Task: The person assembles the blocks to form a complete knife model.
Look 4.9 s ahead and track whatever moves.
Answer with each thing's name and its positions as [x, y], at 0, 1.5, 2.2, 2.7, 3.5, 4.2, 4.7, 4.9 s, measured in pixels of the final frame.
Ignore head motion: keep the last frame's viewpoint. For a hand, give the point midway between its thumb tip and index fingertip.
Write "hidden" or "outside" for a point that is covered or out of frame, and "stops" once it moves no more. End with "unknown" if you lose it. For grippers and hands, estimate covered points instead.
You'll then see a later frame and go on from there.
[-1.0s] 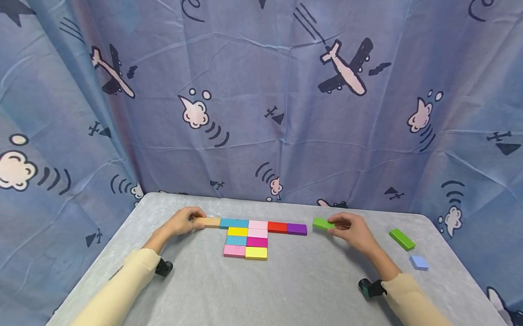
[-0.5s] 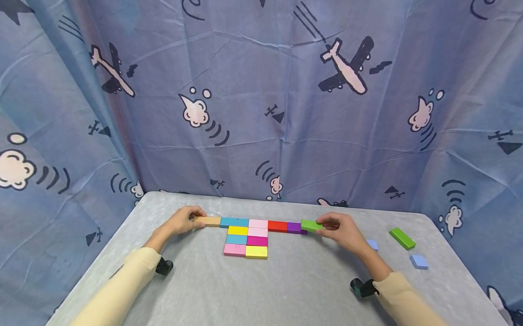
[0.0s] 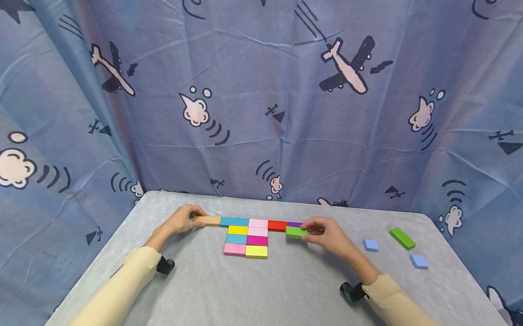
green rectangular block: [297, 233] [278, 236] stops
right hand: [309, 233] [291, 236] [292, 235] [292, 235] [295, 233] [353, 232] [396, 238] [407, 238]

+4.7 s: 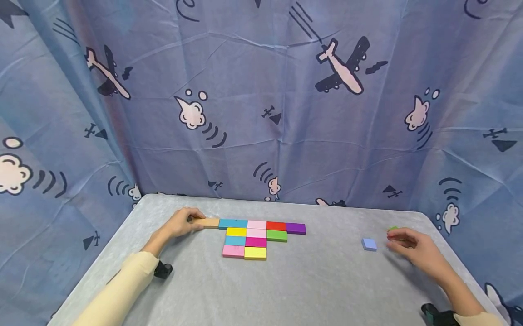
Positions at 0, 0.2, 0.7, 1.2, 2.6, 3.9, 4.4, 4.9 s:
green rectangular block: [394, 230] [394, 230] [400, 237] [399, 237] [319, 236] [297, 240] stops
right hand: [393, 238] [405, 237] [410, 236] [408, 237] [329, 237] [308, 243] stops

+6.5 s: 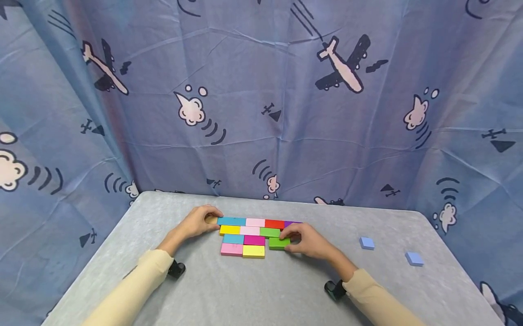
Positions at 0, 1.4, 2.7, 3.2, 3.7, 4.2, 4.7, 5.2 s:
light blue square block: [367, 243] [367, 243] [367, 243] [367, 243] [367, 243] [366, 243] [365, 243] [334, 241]
left hand: [231, 222] [231, 222] [234, 222] [234, 222] [234, 222] [226, 221] [220, 221] [220, 221]
right hand: [291, 244] [297, 241] [297, 242] [295, 243] [294, 243] [340, 229] [366, 243] [339, 240]

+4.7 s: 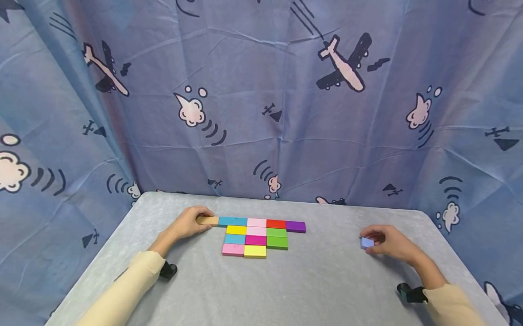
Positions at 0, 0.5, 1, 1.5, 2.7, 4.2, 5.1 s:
light blue square block: [367, 243] [336, 241] [288, 248] [273, 252] stops
light blue square block: [417, 258] [417, 258] [417, 258] [417, 258] [417, 258] [413, 258] [331, 239]
right hand: [368, 242] [342, 240] [296, 250] [279, 253] [305, 245] [418, 256] [336, 238]

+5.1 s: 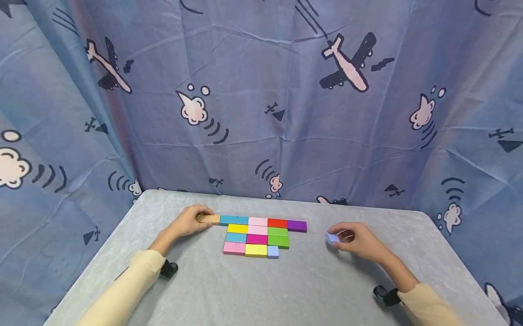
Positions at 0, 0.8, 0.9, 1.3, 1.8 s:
light blue square block: [333, 239] [296, 236] stops
right hand: [338, 238] [302, 237] stops

